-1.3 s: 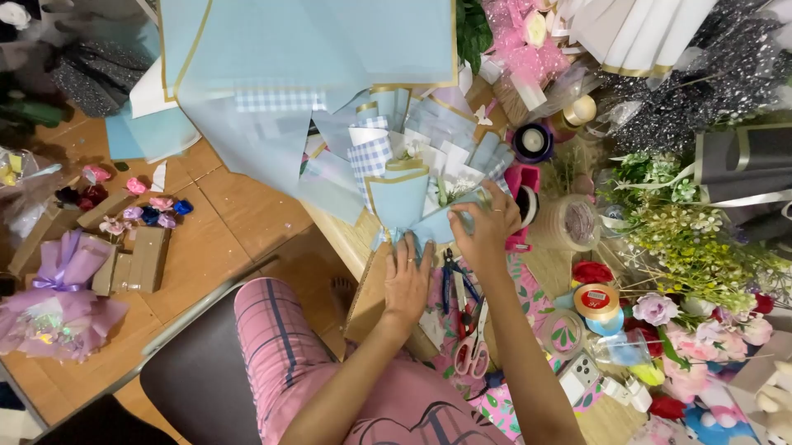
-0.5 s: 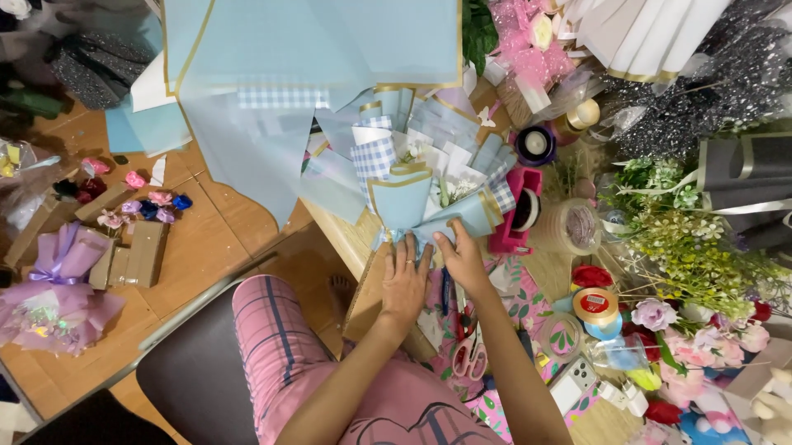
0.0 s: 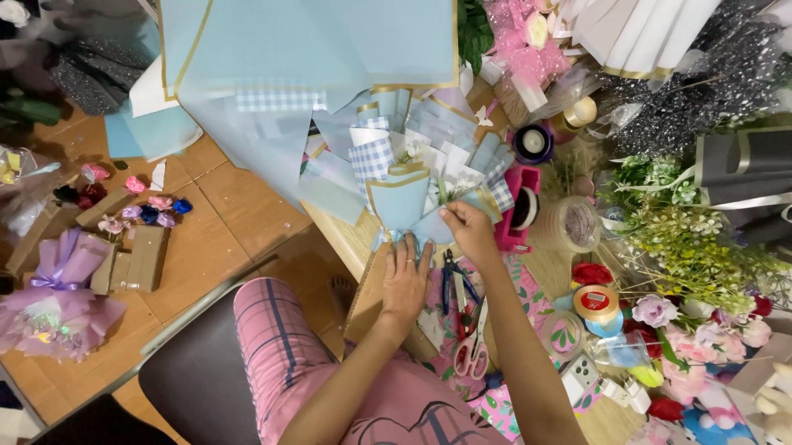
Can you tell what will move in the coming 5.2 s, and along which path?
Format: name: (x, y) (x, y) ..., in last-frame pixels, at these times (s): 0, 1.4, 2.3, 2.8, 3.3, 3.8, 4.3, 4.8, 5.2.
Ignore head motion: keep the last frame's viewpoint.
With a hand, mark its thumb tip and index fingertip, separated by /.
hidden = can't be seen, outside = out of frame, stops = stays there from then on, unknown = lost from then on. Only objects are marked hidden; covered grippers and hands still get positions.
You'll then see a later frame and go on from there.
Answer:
folded blue paper with gold edge: (445, 220) (455, 220) (452, 218) (452, 223) (458, 221) (465, 217) stops
left hand: (429, 274)/(429, 241) (426, 275)/(426, 245) (421, 273)/(426, 242) (424, 274)/(425, 244) (427, 273)/(427, 243) (429, 277)/(426, 254) (428, 274)/(423, 259) stops
right hand: (443, 213)/(441, 215) (518, 232)/(525, 236) (503, 288)/(503, 286) (510, 263)/(514, 264) (471, 260)/(471, 256) (418, 241)/(422, 238) (419, 238)/(423, 242) (422, 242)/(426, 242) (416, 239)/(420, 240)

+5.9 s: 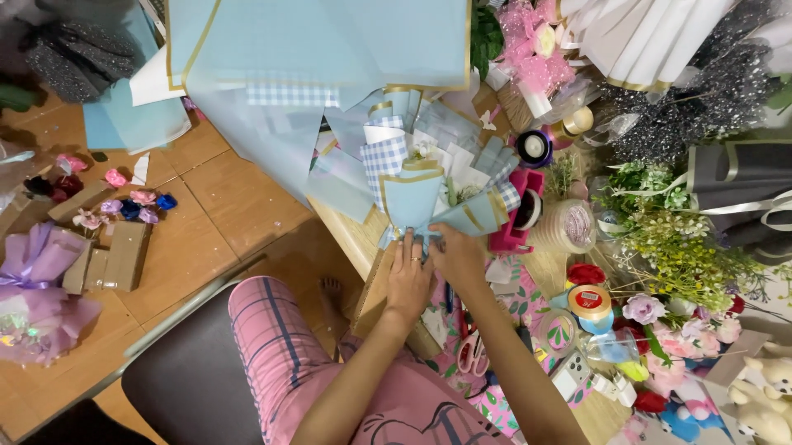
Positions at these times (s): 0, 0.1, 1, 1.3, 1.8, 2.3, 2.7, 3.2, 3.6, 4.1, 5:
left hand: (435, 274)/(434, 247) (436, 274)/(435, 246) (431, 278)/(433, 248) (431, 276)/(432, 248) (431, 275)/(430, 249) (430, 275)/(429, 248) (429, 275)/(428, 245) (430, 271)/(428, 242) (433, 270)/(428, 239) (434, 262)/(424, 235) (361, 265)/(361, 245)
right hand: (432, 244)/(430, 232) (441, 249)/(444, 236) (444, 250)/(452, 245) (446, 249)/(456, 246) (444, 246)/(456, 247) (439, 243)/(452, 245) (439, 245)/(450, 242) (471, 257)/(476, 248) (480, 235)/(478, 222) (464, 204)/(470, 212) (473, 248)/(478, 233)

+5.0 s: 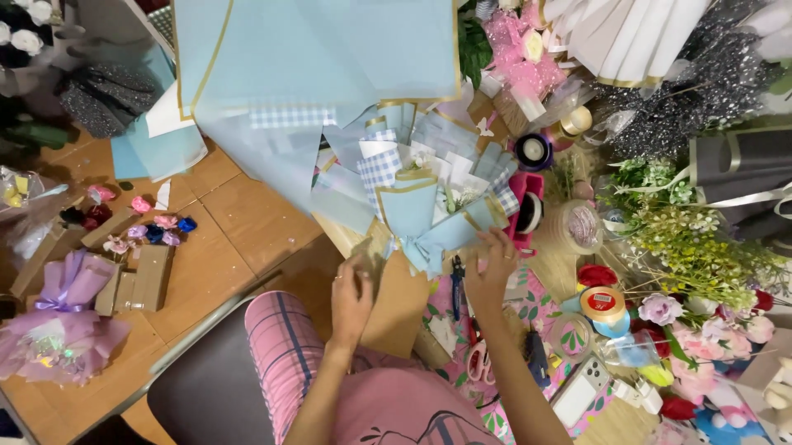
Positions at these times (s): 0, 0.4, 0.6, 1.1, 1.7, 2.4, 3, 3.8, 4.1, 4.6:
folded blue paper with gold edge: (343, 206) (343, 206) (344, 206) (340, 358) (323, 289) (359, 288) (370, 291) (384, 284) (375, 290) (309, 286)
left hand: (363, 275)/(363, 254) (250, 313)/(248, 299) (197, 346)/(194, 333) (354, 348)/(355, 341) (339, 300)/(345, 297) (369, 304)/(368, 304) (376, 312)/(380, 306) (394, 316)/(393, 309) (376, 304)/(379, 300) (324, 295)/(325, 286)
right hand: (472, 252)/(476, 237) (351, 262)/(348, 241) (344, 249)/(349, 217) (335, 322)/(359, 336) (361, 311)/(362, 284) (378, 305)/(375, 299) (379, 316)/(382, 314) (392, 309)/(400, 304) (421, 301)/(425, 303) (412, 307)/(413, 309)

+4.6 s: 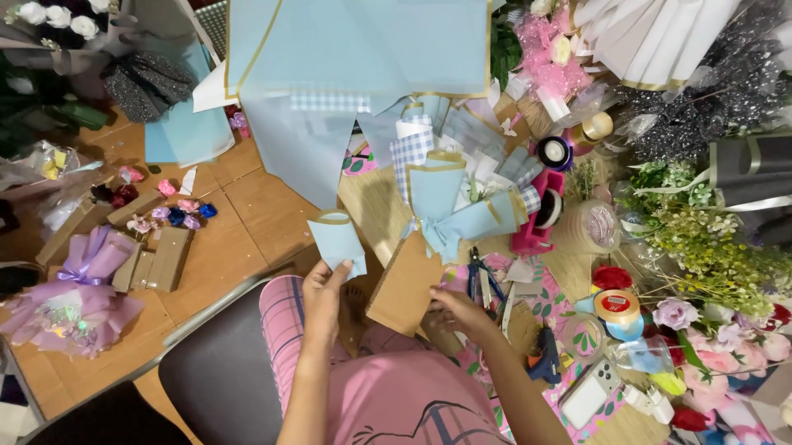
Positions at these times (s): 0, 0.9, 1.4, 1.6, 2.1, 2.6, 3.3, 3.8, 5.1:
blue paper-wrapped bouquet with cardboard handle: (450, 177) (435, 168) stops
folded blue paper with gold edge: (338, 245) (423, 185) (420, 190) (418, 191) (418, 186) (419, 185) (421, 186) (418, 185) (413, 186)
left hand: (348, 261)/(349, 252) (409, 213)/(402, 211) (403, 216)/(400, 217) (404, 217)/(398, 220) (408, 217)/(402, 214) (414, 215)/(407, 213) (416, 215)/(413, 212) (416, 218)/(416, 215) (419, 240)/(415, 217)
right hand: (427, 287)/(427, 293) (472, 197)/(470, 182) (449, 184)/(442, 173) (439, 192)/(434, 185) (443, 178)/(437, 178) (445, 174)/(439, 175) (444, 174)/(440, 176) (443, 173)/(438, 175) (421, 184)/(421, 166)

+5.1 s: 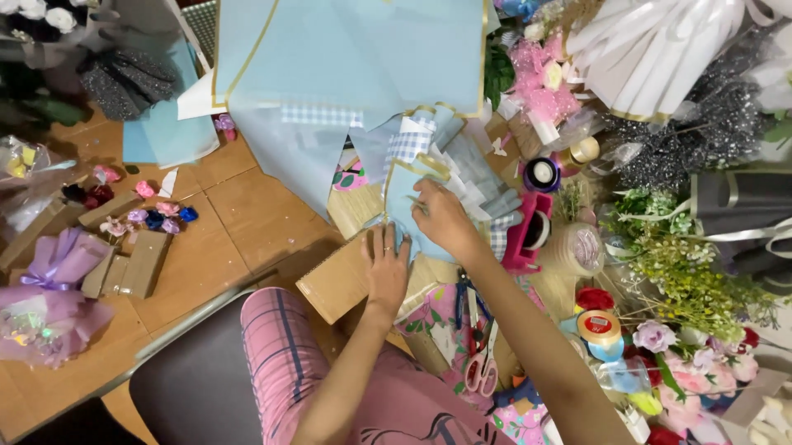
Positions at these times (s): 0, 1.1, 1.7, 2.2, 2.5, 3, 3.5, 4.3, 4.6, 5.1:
left hand: (410, 260)/(407, 238) (406, 238)/(402, 240) stops
right hand: (415, 207)/(415, 188) (408, 222)/(409, 204) (435, 198)/(434, 202) (433, 199)/(432, 201) (436, 203)/(436, 204) (482, 207)/(481, 192) (527, 259)/(529, 264) (520, 307)/(522, 307) (506, 310)/(506, 312) (519, 293)/(526, 296)

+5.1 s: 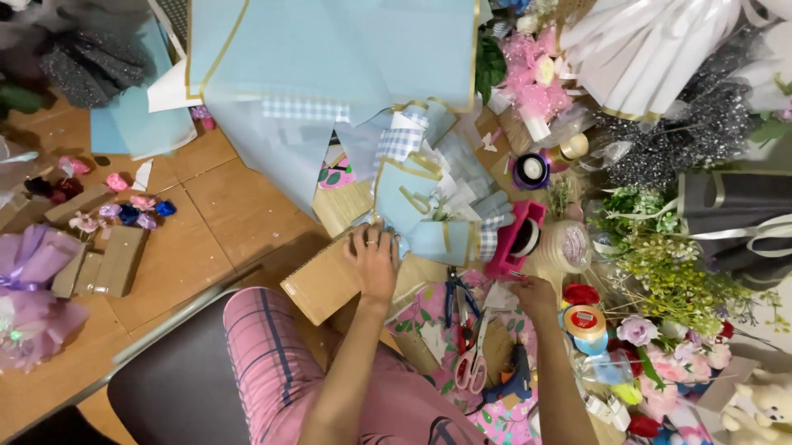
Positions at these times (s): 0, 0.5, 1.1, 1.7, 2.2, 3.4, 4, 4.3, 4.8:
left hand: (396, 236)/(389, 238) (398, 234)/(391, 238) (395, 237)/(390, 237) (396, 235)/(391, 237) (392, 233)/(387, 236) (393, 236)/(386, 238) (390, 236)/(387, 234) (391, 235)/(389, 231) (401, 233)/(387, 216)
right hand: (508, 287)/(515, 290) (412, 255)/(410, 242) (401, 231)/(386, 215) (393, 230)/(385, 215) (407, 243)/(406, 238) (408, 241)/(406, 242) (410, 234)/(410, 242) (409, 233)/(409, 243) (412, 246)/(409, 246)

